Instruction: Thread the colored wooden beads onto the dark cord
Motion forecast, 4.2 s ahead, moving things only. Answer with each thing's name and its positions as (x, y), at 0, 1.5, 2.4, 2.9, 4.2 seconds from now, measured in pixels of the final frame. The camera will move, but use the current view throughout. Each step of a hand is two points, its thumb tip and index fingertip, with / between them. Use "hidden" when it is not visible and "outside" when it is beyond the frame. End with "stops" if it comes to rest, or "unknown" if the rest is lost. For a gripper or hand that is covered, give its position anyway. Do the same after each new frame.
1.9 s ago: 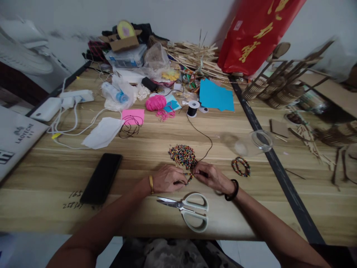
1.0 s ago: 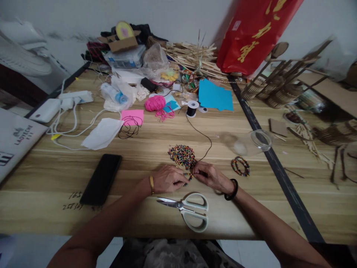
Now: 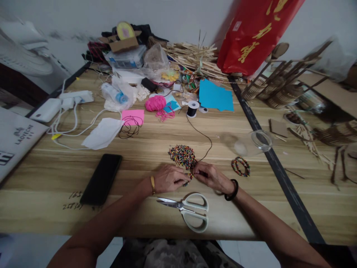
left hand: (187, 182)/(189, 182) (190, 177)/(191, 175) (188, 175)/(189, 175) (187, 173)/(188, 173) (182, 178)/(182, 180)
right hand: (194, 175)/(195, 178) (192, 176)/(193, 179) (192, 174)/(191, 175) (195, 176)/(196, 179) (190, 173)/(186, 173)

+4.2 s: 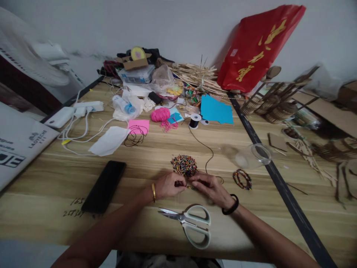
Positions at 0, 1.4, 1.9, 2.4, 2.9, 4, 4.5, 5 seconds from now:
partly strung bead strand: (186, 187) (186, 189) (185, 190) (185, 194) (184, 195) (187, 193) stops
left hand: (185, 189)/(184, 191) (186, 192)/(185, 194) (184, 193)/(183, 194) (176, 167)/(174, 171) (173, 173)/(175, 173) (181, 183)/(181, 181) stops
right hand: (193, 183)/(189, 184) (188, 181)/(188, 182) (186, 184)/(186, 186) (185, 187)/(182, 187) (185, 188)/(184, 191) (187, 182)/(189, 184) (186, 183)/(187, 185) (186, 184)/(188, 188)

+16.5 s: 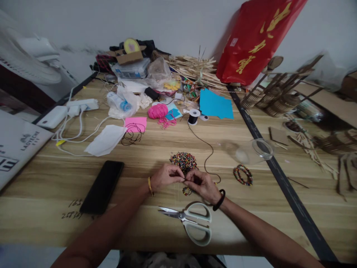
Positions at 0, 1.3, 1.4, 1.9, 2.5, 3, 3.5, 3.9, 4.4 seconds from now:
left hand: (186, 182)/(184, 181) (183, 177)/(183, 177) (182, 173)/(181, 173) (178, 171)/(179, 172) (177, 173)/(180, 174) (176, 168)/(178, 169) (176, 170)/(179, 171) (177, 170)/(180, 172) (181, 176)/(181, 174)

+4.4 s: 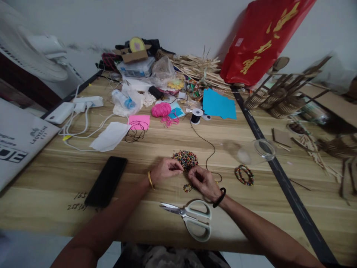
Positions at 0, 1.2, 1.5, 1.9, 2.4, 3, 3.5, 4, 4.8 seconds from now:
left hand: (182, 173)/(183, 172) (185, 178)/(185, 177) (184, 178)/(185, 176) (185, 178)/(184, 176) (185, 177)/(185, 176) (185, 178)/(185, 176) (187, 180)/(184, 177) (187, 178)/(184, 177) (182, 166)/(180, 167)

